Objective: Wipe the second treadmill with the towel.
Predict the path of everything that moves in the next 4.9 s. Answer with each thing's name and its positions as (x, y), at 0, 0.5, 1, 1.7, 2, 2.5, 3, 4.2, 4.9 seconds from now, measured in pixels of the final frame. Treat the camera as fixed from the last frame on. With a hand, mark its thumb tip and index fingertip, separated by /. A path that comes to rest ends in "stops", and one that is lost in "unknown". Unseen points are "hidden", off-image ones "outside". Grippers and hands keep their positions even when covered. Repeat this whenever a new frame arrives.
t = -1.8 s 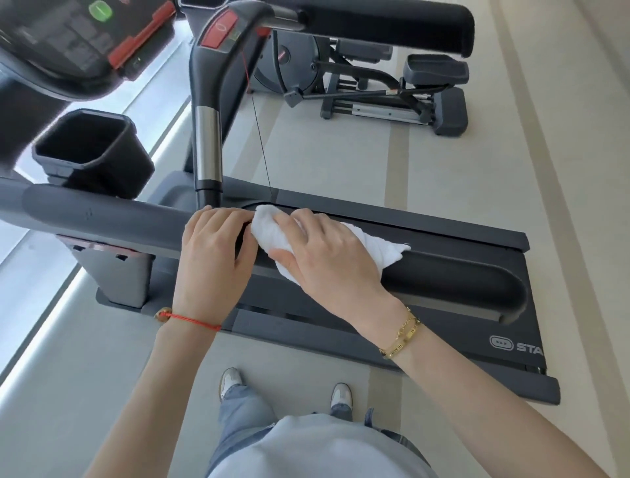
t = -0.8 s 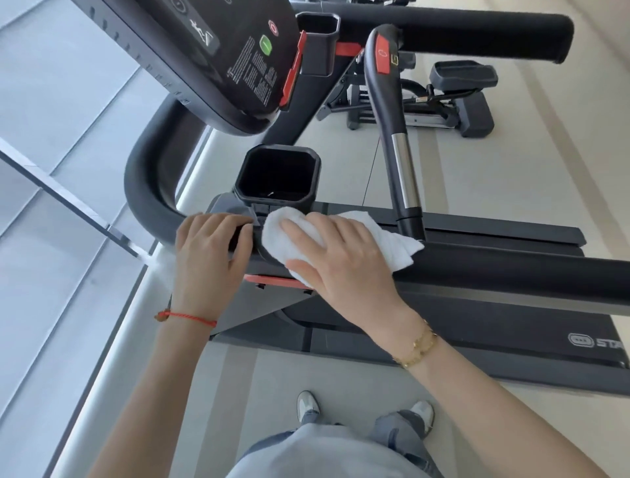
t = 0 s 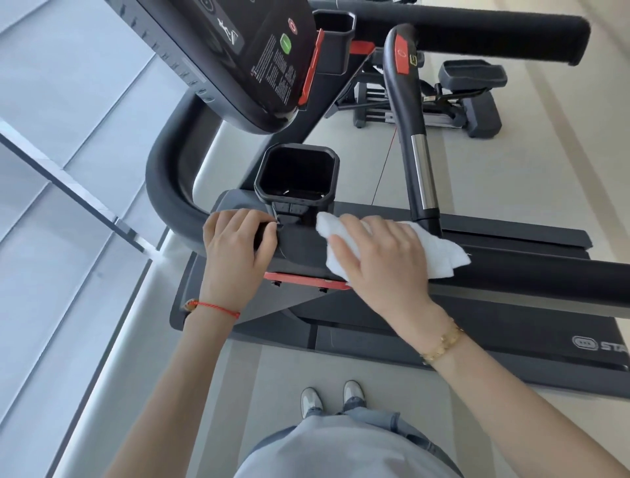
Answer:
white towel: (386, 247) (393, 251) (427, 255) (402, 255) (483, 264) (595, 273) outside outside outside
left hand: (266, 222)/(270, 227) (265, 223)/(270, 228) (264, 224)/(269, 230) (295, 227)/(301, 216) (389, 234)/(390, 232) (488, 246)/(483, 254) (543, 256)/(535, 261) outside (590, 270)/(576, 262)
right hand: (338, 229)/(348, 220) (345, 238)/(354, 218) (390, 229)/(389, 223) (360, 241)/(366, 226) (442, 250)/(446, 233) (561, 237)/(560, 261) outside outside outside

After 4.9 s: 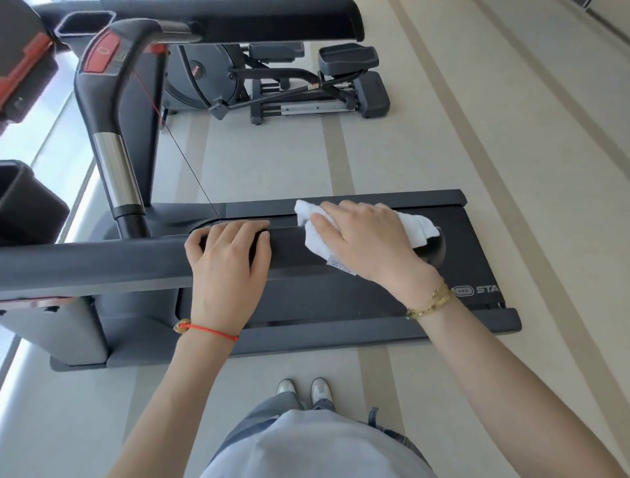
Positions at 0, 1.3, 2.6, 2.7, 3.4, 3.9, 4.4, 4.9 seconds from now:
white towel: (358, 233) (65, 249) (6, 179) (36, 177) (37, 182) (51, 188) (50, 203) (39, 209)
left hand: (257, 234)/(264, 228) outside outside outside outside outside outside outside
right hand: (323, 213)/(337, 225) outside/(35, 230) outside (5, 162)/outside (10, 163)/(8, 154) (22, 162)/(33, 159) (32, 188)/(51, 154) (12, 193)/(52, 164)

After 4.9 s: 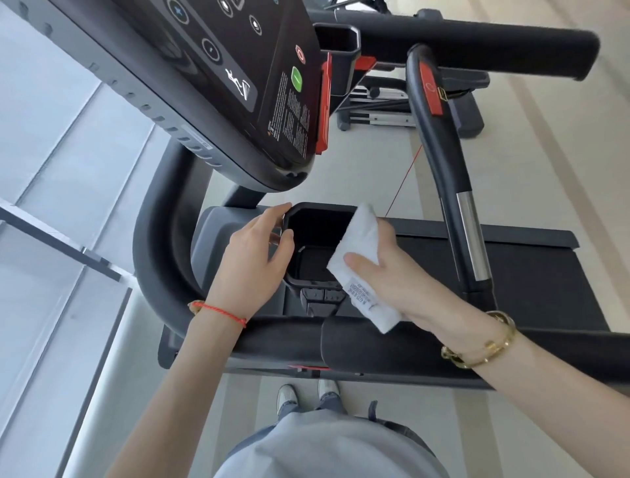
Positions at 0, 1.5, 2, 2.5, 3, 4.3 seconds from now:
white towel: (362, 266) (321, 228) (320, 228) (363, 248) (374, 262) (356, 279)
left hand: (288, 231)/(291, 204) (287, 232)/(285, 219) (287, 231)/(286, 219) (288, 229)/(286, 216) (288, 227)/(286, 216) (276, 223)/(284, 230)
right hand: (348, 249)/(367, 215) (306, 211)/(296, 200) (303, 211)/(290, 200) (342, 218)/(343, 203) (374, 246)/(371, 202) (354, 288)/(349, 282)

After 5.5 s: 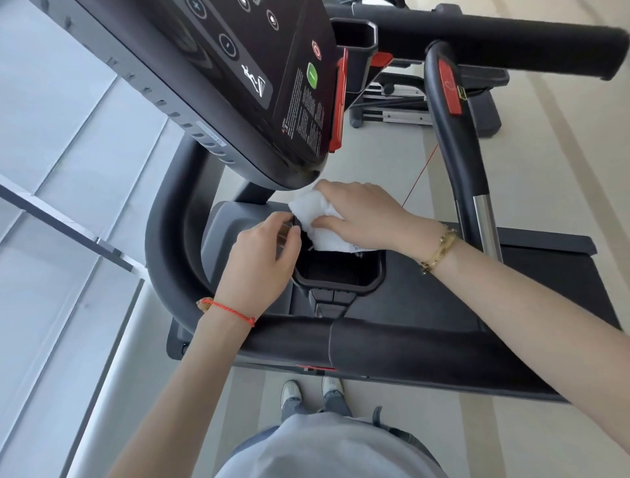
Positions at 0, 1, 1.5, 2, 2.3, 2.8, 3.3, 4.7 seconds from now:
white towel: (327, 223) (365, 234) (361, 236) (346, 228) (361, 248) (366, 256) (324, 221) (350, 276)
left hand: (296, 227)/(296, 216) (293, 226)/(295, 214) (292, 226)/(295, 214) (293, 227)/(296, 214) (291, 226)/(294, 214) (291, 225)/(295, 216) (293, 226)/(296, 223) (268, 259)/(278, 236)
right hand: (310, 217)/(326, 200) (351, 215)/(369, 218) (352, 219)/(361, 213) (339, 217)/(342, 206) (352, 238)/(368, 210) (355, 245)/(378, 233) (312, 221)/(326, 207) (340, 301)/(350, 295)

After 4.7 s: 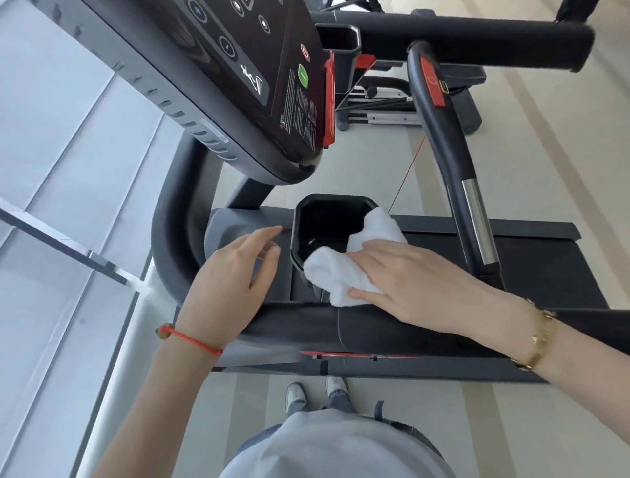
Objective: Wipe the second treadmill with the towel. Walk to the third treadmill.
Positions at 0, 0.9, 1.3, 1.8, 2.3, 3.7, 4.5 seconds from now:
white towel: (354, 260) (326, 261) (339, 287) (447, 318) (600, 323) outside outside
left hand: (275, 249)/(282, 228) (251, 274)/(263, 267) (272, 290)/(282, 284) (330, 297)/(334, 295) (466, 328)/(464, 312) outside outside
right hand: (348, 283)/(356, 280) (293, 254)/(320, 262) (335, 318)/(313, 275) (434, 327)/(440, 300) (590, 330)/(589, 318) outside unknown

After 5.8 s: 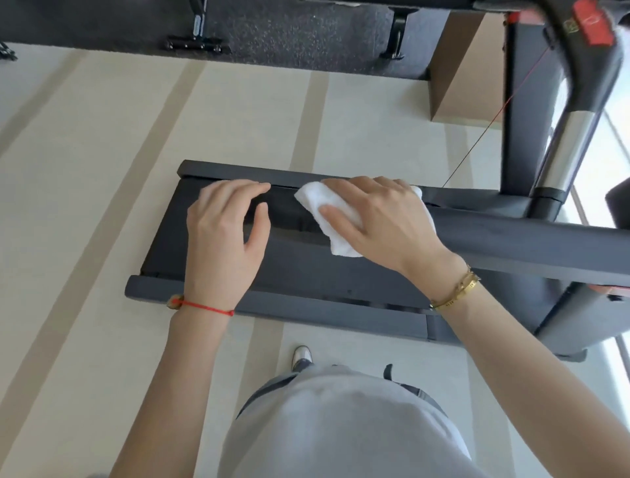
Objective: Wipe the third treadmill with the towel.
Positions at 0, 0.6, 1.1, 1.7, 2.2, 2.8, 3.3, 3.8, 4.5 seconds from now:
white towel: (346, 215) (319, 212) (338, 212) (310, 212) (322, 211) (368, 219) (423, 225) outside outside
left hand: (258, 203)/(265, 188) (250, 200)/(261, 181) (246, 200)/(259, 179) (238, 207)/(242, 181) (237, 206)/(241, 182) (268, 204)/(275, 182) (353, 205)/(361, 195) (510, 220)/(508, 220) (580, 233)/(572, 228)
right hand: (332, 201)/(331, 188) (301, 214)/(305, 182) (321, 206)/(328, 185) (302, 202)/(302, 187) (317, 195)/(325, 198) (361, 206)/(363, 190) (421, 206)/(417, 200) outside/(620, 236) outside/(623, 227)

